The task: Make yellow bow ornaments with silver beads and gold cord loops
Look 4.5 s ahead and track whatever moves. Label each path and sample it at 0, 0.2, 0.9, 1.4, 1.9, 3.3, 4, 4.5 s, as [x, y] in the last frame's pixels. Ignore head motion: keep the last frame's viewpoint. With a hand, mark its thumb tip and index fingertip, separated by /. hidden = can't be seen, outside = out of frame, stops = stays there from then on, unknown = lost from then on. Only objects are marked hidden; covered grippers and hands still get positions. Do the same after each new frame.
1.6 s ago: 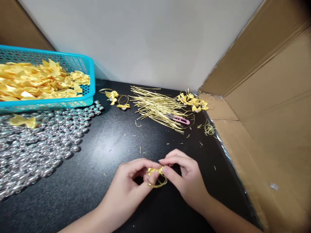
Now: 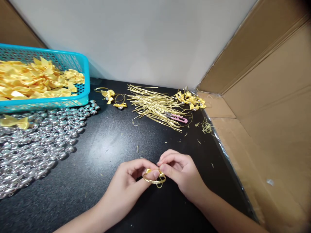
yellow bow ornament with gold loop and tie: [155, 175] [154, 175] [157, 177] [161, 183] [161, 181] stops
left hand: [161, 174]/[159, 180] [160, 173]/[158, 179] [160, 173]/[152, 176] [164, 181]/[153, 182] [164, 180]/[155, 181] [163, 179]/[160, 179] [164, 180]/[160, 177] [164, 181]/[157, 181]
right hand: [158, 166]/[159, 168] [158, 167]/[159, 170] [161, 161]/[163, 164] [167, 153]/[169, 156] [170, 151]/[170, 154] [172, 149]/[172, 152] [171, 149]/[171, 152] [172, 145]/[173, 148]

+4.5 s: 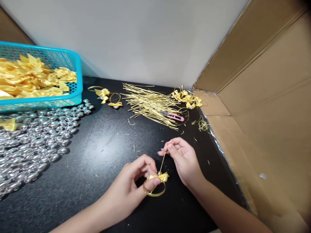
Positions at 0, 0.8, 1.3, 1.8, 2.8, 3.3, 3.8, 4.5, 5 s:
yellow bow ornament with gold loop and tie: [158, 179] [157, 174] [156, 175] [155, 175] [155, 174] [155, 175] [155, 174] stops
left hand: [160, 179]/[154, 180] [158, 179]/[155, 174] [152, 175]/[152, 181] [151, 173]/[151, 180] [158, 177]/[156, 181] [156, 176]/[155, 181] [151, 176]/[151, 179] [154, 175]/[156, 179] [151, 176]/[159, 180]
right hand: [168, 143]/[169, 146] [170, 141]/[171, 145] [176, 153]/[177, 157] [173, 163]/[173, 166] [173, 162]/[172, 166] [175, 157]/[174, 160] [166, 146]/[164, 149] [176, 159]/[176, 159] [174, 160]/[174, 160]

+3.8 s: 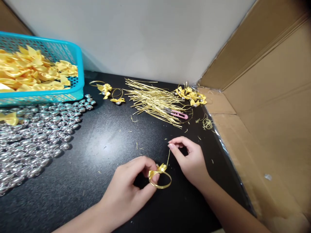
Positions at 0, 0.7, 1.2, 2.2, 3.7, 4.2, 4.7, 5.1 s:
yellow bow ornament with gold loop and tie: [159, 173] [159, 171] [160, 171] [156, 165] [153, 165] [152, 160] stops
left hand: [155, 174]/[155, 178] [157, 173]/[159, 178] [155, 175]/[163, 179] [154, 169]/[158, 168] [154, 164]/[155, 166] [152, 160]/[151, 164] [151, 162]/[153, 161] [150, 159]/[151, 160]
right hand: [170, 145]/[168, 147] [182, 159]/[182, 158] [180, 160]/[180, 159] [174, 149]/[175, 148] [156, 158]/[153, 156] [161, 167]/[159, 175] [154, 163]/[156, 170] [160, 162]/[159, 169]

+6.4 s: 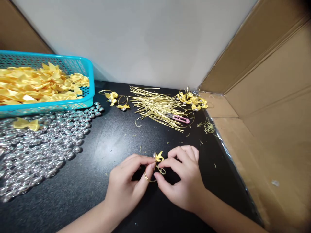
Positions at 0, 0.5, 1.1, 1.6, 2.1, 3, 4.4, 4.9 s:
yellow bow ornament with gold loop and tie: [157, 162] [154, 160] [156, 161] [155, 160] [155, 160] [159, 167] [157, 170] [157, 171]
left hand: [152, 167]/[157, 166] [151, 162]/[154, 163] [152, 166]/[156, 166] [153, 163]/[155, 163] [153, 162]/[154, 160] [156, 168]/[158, 171] [159, 167]/[160, 173] [161, 170]/[160, 173]
right hand: [159, 169]/[162, 170] [158, 173]/[158, 177] [161, 165]/[160, 170] [157, 165]/[156, 170] [161, 165]/[161, 170] [169, 158]/[166, 163] [162, 160]/[162, 164] [163, 160]/[161, 166]

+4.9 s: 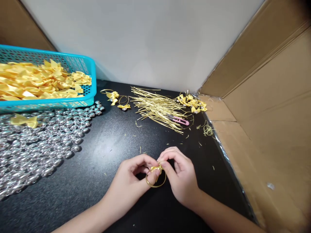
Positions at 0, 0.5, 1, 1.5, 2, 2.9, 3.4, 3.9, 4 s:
yellow bow ornament with gold loop and tie: [156, 172] [156, 168] [159, 175] [160, 177] [157, 170] [158, 177] [155, 181] [153, 172] [152, 170]
left hand: [160, 171]/[159, 173] [157, 169]/[154, 170] [158, 174]/[154, 177] [158, 176]/[155, 181] [157, 169]/[151, 173] [157, 176]/[151, 179] [150, 182]/[147, 182] [154, 172]/[142, 173] [155, 169]/[144, 170]

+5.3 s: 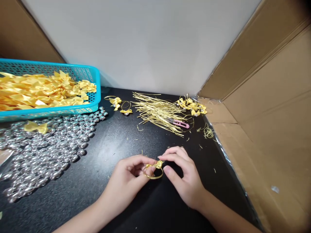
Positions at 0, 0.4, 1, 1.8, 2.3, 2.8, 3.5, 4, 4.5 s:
left hand: [157, 170]/[158, 169] [159, 171]/[160, 170] [161, 174]/[162, 174] [159, 167]/[150, 165] [159, 168]/[149, 168] stops
right hand: [166, 167]/[159, 162] [163, 170]/[156, 161] [157, 165]/[156, 167] [157, 164]/[157, 166] [161, 157]/[162, 160] [161, 158]/[163, 159] [164, 158]/[165, 160] [159, 162]/[160, 162] [163, 157]/[164, 159]

